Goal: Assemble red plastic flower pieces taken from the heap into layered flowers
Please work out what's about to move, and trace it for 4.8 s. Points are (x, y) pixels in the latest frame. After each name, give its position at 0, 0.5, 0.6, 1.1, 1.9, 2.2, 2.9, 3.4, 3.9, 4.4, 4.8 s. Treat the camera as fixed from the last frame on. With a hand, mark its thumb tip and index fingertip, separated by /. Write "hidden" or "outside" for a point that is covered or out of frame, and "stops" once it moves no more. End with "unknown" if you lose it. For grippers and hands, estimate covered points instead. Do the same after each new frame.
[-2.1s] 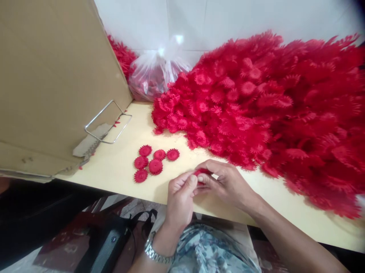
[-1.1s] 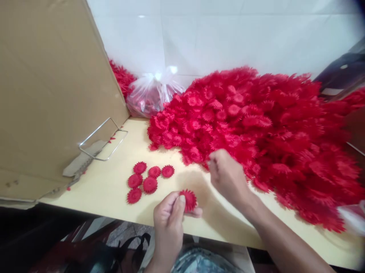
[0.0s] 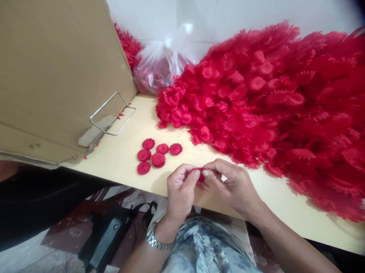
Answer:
red plastic flower stack: (201, 175) (197, 186) (200, 181) (190, 175) (190, 170) (195, 173) (200, 178) (200, 173) (202, 169) (202, 174) (206, 172)
left hand: (199, 169)/(201, 173) (198, 166)/(195, 184) (200, 169)/(200, 183) (193, 166)/(193, 175) (198, 165)/(194, 180) (198, 165)/(199, 173) (202, 172)/(203, 183) (201, 172)/(203, 174) (199, 165)/(201, 179) (196, 167)/(206, 178) (205, 171)/(214, 173)
right hand: (206, 171)/(204, 178) (200, 180)/(204, 184) (204, 175)/(206, 182) (239, 110)/(232, 120) (194, 179)/(201, 178) (204, 169)/(206, 170) (201, 172)/(204, 182) (266, 98)/(252, 103) (195, 176)/(203, 174) (203, 171)/(203, 174) (209, 163)/(207, 171)

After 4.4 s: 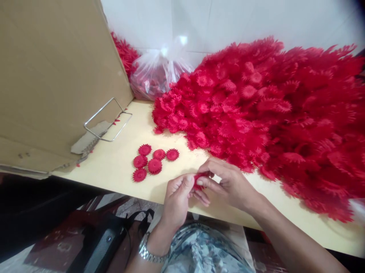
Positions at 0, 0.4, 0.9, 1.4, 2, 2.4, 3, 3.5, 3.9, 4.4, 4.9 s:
red plastic flower stack: (199, 180) (204, 178) (194, 182) (197, 181) (196, 182) (195, 180) (189, 180) (198, 180) (204, 179) (207, 184) (201, 184)
left hand: (194, 173)/(204, 184) (203, 177)/(211, 179) (197, 176)/(197, 185) (193, 175)/(196, 194) (195, 181)/(199, 194) (195, 173)/(198, 182) (199, 175)/(193, 192) (199, 184)/(197, 201) (201, 185)/(201, 199) (205, 185)/(205, 186) (199, 178)/(198, 186)
right hand: (200, 177)/(200, 180) (206, 169)/(204, 177) (205, 176)/(198, 186) (198, 187)/(204, 190) (239, 133)/(237, 140) (224, 144)/(217, 138) (195, 188)/(199, 185) (202, 181)/(202, 188) (202, 179)/(205, 183) (206, 174)/(216, 193) (202, 185)/(205, 193)

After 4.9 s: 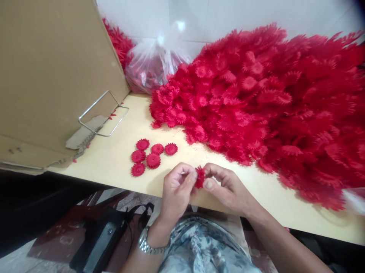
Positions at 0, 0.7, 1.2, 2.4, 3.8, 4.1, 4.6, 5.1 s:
red plastic flower stack: (199, 177) (212, 180) (210, 179) (207, 185) (214, 171) (217, 157) hidden hidden
thin red plastic flower piece: hidden (186, 165) (187, 171) (197, 180) (182, 169) (189, 157) hidden hidden
left hand: (198, 171)/(197, 179) (185, 162)/(182, 170) (189, 171)/(194, 171) (202, 177)/(200, 183) (178, 164)/(178, 167) (188, 155)/(190, 157) (193, 98)/(199, 97) (127, 160)/(136, 155)
right hand: (201, 178)/(204, 186) (213, 177)/(222, 191) (208, 174)/(215, 188) (210, 185)/(215, 192) (221, 163)/(222, 173) (222, 152)/(220, 154) (230, 98)/(223, 92) (176, 151)/(177, 153)

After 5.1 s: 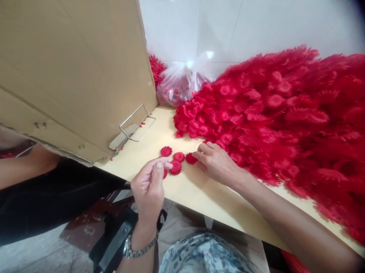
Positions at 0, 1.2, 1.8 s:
red plastic flower stack: (192, 159) (193, 178) (224, 182)
left hand: (160, 162)/(166, 159) (187, 179)/(183, 176) (218, 186)/(213, 180)
right hand: (197, 160)/(198, 162) (213, 167)/(211, 172) (231, 181)/(220, 190)

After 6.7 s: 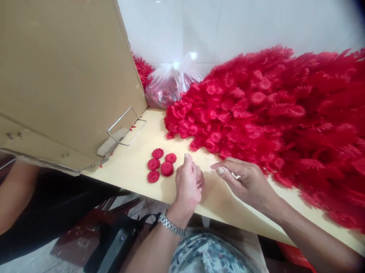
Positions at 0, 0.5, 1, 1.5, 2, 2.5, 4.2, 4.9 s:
left hand: (185, 151)/(190, 177) (178, 149)/(191, 138) (181, 151)/(196, 137) (190, 153)/(206, 139) (202, 155)/(216, 140) (180, 150)/(191, 175) (189, 146)/(200, 132) (199, 156)/(213, 143)
right hand: (218, 170)/(213, 177) (181, 157)/(179, 138) (190, 152)/(185, 130) (203, 150)/(200, 130) (213, 130)/(208, 115) (219, 126)/(193, 130) (207, 164)/(205, 136) (213, 146)/(211, 121)

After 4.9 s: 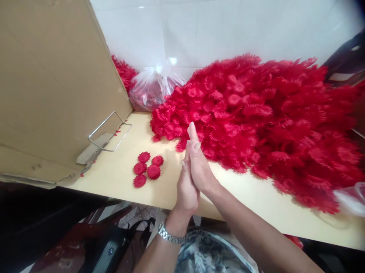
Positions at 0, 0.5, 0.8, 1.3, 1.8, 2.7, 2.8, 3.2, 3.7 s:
red plastic flower stack: hidden (188, 168) (190, 175) (194, 181) (187, 182) (181, 179) (181, 180) (182, 187) (179, 179)
left hand: (182, 157)/(195, 144) (193, 167)/(191, 158) (194, 169)/(193, 175) (192, 168)/(197, 179) (191, 172)/(191, 174) (187, 174)/(187, 170) (187, 174)/(187, 174) (183, 170)/(185, 183) (183, 173)/(182, 169)
right hand: (193, 146)/(191, 123) (204, 138)/(194, 134) (207, 156)/(200, 150) (194, 174)/(195, 180) (207, 130)/(205, 118) (200, 132)/(198, 121) (196, 146)/(192, 139) (182, 183)/(185, 187) (201, 133)/(196, 126)

